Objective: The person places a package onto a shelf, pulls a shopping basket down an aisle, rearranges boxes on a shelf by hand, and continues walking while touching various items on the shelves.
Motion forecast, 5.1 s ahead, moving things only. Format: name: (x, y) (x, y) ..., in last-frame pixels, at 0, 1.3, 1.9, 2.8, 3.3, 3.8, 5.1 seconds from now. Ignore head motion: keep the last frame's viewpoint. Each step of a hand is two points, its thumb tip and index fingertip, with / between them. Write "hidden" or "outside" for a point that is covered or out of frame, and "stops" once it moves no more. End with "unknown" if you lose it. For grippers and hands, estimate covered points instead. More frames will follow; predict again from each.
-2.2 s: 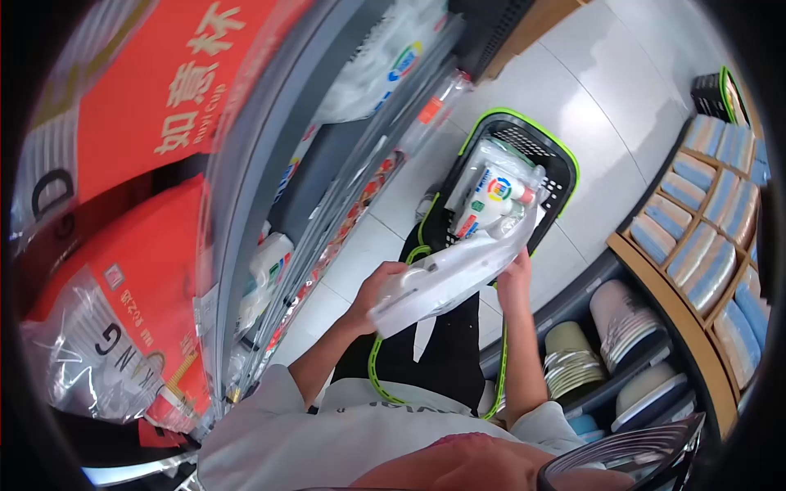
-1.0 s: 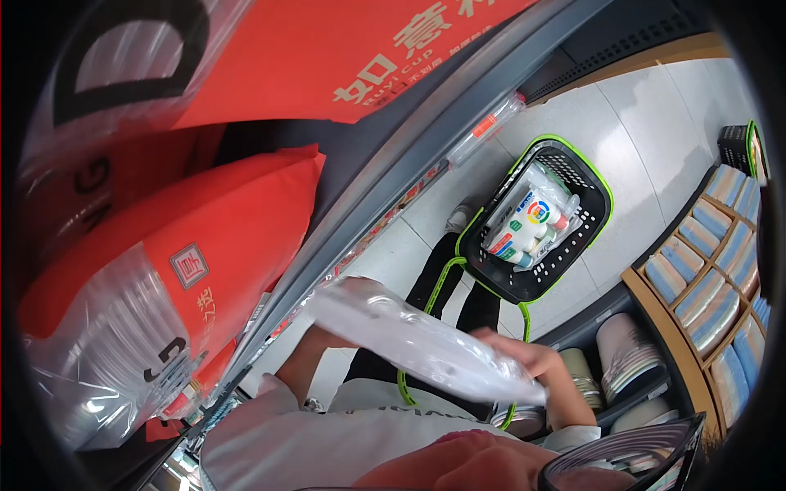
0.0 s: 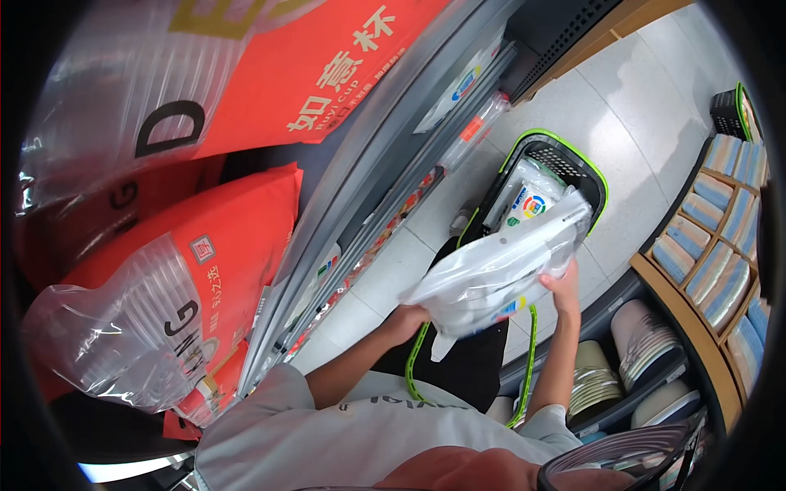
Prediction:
white and clear pack of plastic cups: (497, 273) (382, 174) (377, 183) (369, 219) (361, 192) (372, 191) (357, 199)
black shopping basket with green handle: (540, 196) (540, 196) (540, 196) (528, 284) (530, 269) (536, 247) (546, 254)
left hand: (438, 314)/(446, 295) (344, 252)/(345, 244) (318, 241)/(342, 226) (386, 281)/(390, 262) (318, 235)/(341, 232) (298, 226)/(307, 203) outside
right hand: (541, 277)/(549, 239) (401, 204)/(429, 164) (452, 368)/(462, 350) (428, 428)/(439, 426) (445, 419)/(454, 410) (452, 414)/(459, 404) (460, 411)/(467, 395)

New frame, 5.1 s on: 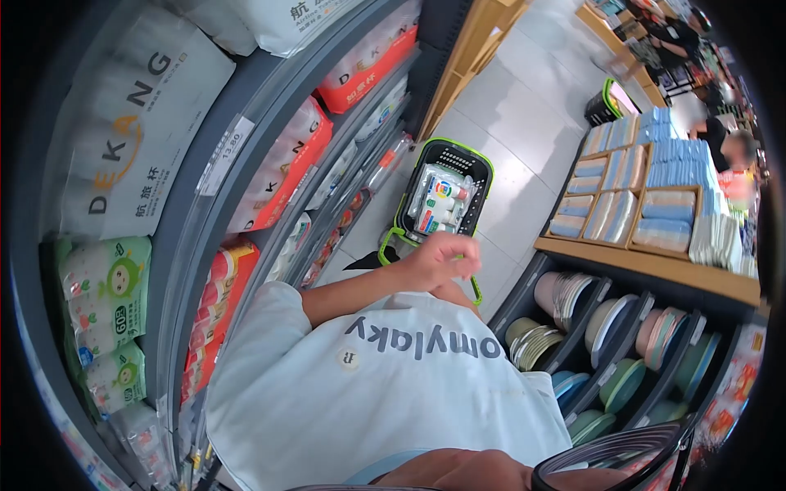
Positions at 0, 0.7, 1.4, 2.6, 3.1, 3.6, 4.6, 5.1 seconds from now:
black shopping basket with green handle: (446, 196) (446, 235) (393, 278) (333, 370) (318, 403) (300, 400) (286, 412) (224, 490)
left hand: (471, 271)/(474, 273) (386, 332)/(386, 325) (330, 444)/(338, 438) outside outside outside (263, 430)/(269, 427) (229, 456)/(231, 456)
right hand: (420, 284)/(421, 282) (409, 343)/(417, 338) (348, 369)/(360, 364) (319, 426)/(325, 422) (307, 444)/(314, 440) (291, 443)/(300, 438) (275, 443)/(282, 438) outside

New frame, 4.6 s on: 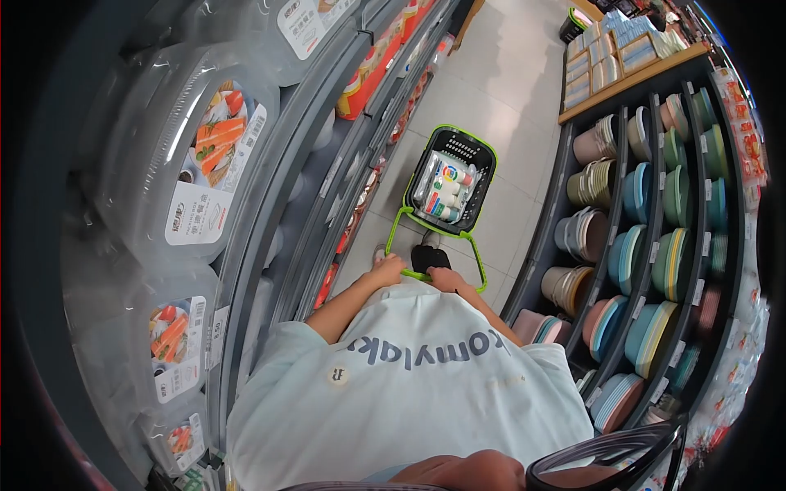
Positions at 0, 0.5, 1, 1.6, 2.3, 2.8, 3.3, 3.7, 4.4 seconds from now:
black shopping basket with green handle: (450, 182) (465, 197) (465, 197) (465, 197) (459, 181) (458, 184) (454, 184) (454, 187) (462, 184)
left hand: (397, 274)/(404, 266) (414, 194)/(416, 195) (245, 481)/outside (275, 470)/(273, 488) (433, 223)/(438, 218) (408, 271)/(401, 268) (498, 296)/(494, 287) (553, 443)/(555, 432) (488, 280)/(504, 258)
right hand: (423, 284)/(429, 276) (563, 240)/(567, 201) (643, 418)/(654, 398) (629, 418)/(658, 400) (438, 286)/(448, 277) (432, 285)/(445, 283) (428, 286)/(437, 278) (432, 286)/(445, 281) (431, 288)/(444, 281)

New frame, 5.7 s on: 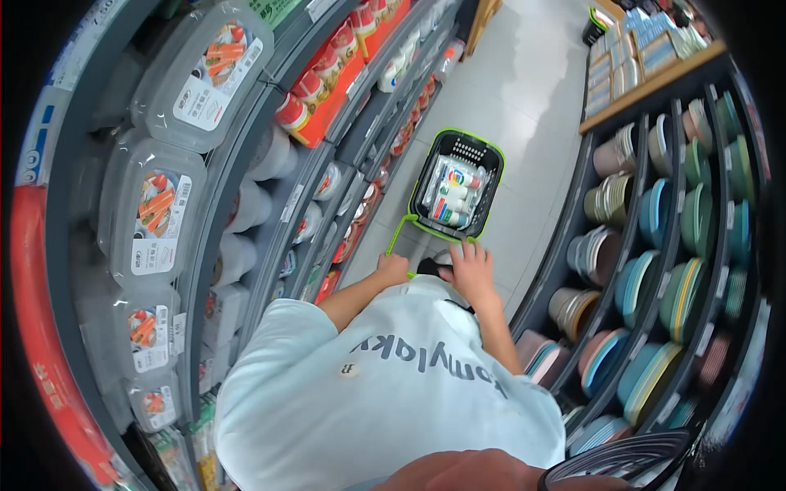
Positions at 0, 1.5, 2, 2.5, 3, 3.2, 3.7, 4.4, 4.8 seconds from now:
black shopping basket with green handle: (457, 187) (472, 82) (478, 71) (501, 60) (512, 63) (516, 64) (511, 61) (499, 25) (497, 21)
left hand: (406, 276)/(403, 270) (428, 157)/(429, 157) (415, 134)/(417, 136) (454, 110)/(454, 112) (476, 98)/(480, 105) (492, 95)/(495, 99) (491, 92)/(494, 95) (497, 61)/(495, 65) (490, 50)/(491, 54)
right hand: (442, 267)/(452, 245) (483, 170)/(493, 176) (480, 146)/(482, 150) (517, 120)/(520, 125) (538, 104)/(542, 112) (550, 96)/(553, 110) (549, 109)/(545, 113) (548, 68)/(546, 65) (550, 65)/(546, 64)

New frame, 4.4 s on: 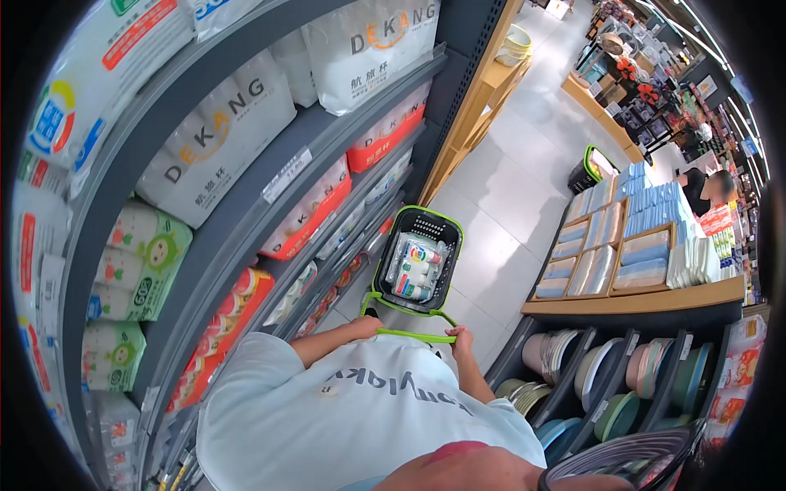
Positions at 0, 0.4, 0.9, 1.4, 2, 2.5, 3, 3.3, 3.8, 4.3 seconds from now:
black shopping basket with green handle: (418, 260) (422, 245) (430, 243) (437, 246) (441, 247) (442, 246) (450, 242) (445, 247) (432, 259) (402, 279)
left hand: (382, 335)/(381, 333) (379, 317)/(383, 314) (398, 175)/(367, 156) (386, 139)/(340, 130) (329, 122)/(326, 121) (332, 121)/(335, 119) (437, 258)/(435, 256) (428, 312)/(417, 315) (403, 331)/(390, 330) (354, 368)/(348, 359)
right hand: (458, 329)/(455, 328) (463, 323)/(461, 318) (456, 299)/(453, 289) (461, 319)/(458, 312) (465, 317)/(463, 309) (464, 316)/(463, 310) (462, 300)/(461, 299) (621, 359)/(620, 338) outside outside

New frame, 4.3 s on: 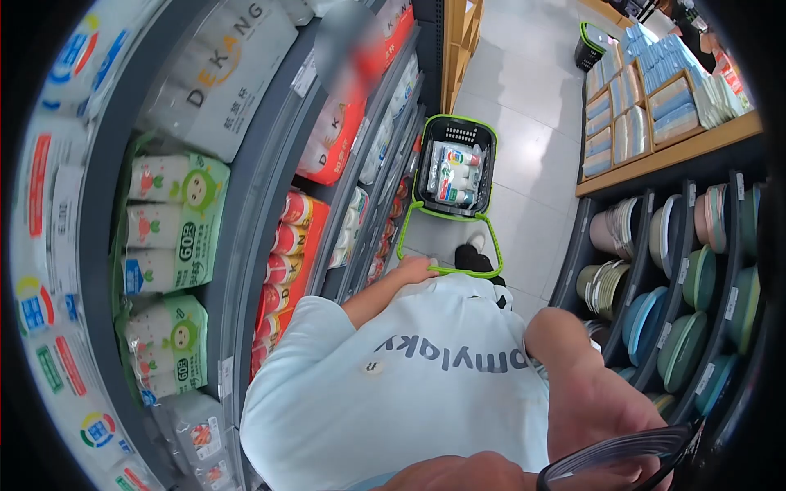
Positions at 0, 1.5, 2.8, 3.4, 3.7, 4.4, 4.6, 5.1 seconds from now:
black shopping basket with green handle: (454, 168) (437, 331) (414, 399) (415, 418) (403, 420) (375, 435) (373, 443) (384, 445)
left hand: (438, 275)/(427, 270) (410, 399)/(405, 388) (393, 444)/(388, 435) (396, 458)/(391, 449) (379, 458)/(376, 449) (350, 464)/(350, 458) (347, 467)/(349, 463) (360, 477)/(361, 474)
right hand: outside (440, 400)/(450, 393) (426, 450)/(429, 444) (428, 461)/(434, 457) (411, 463)/(419, 458) (378, 474)/(388, 470) (380, 477)/(387, 474) (392, 482)/(398, 478)

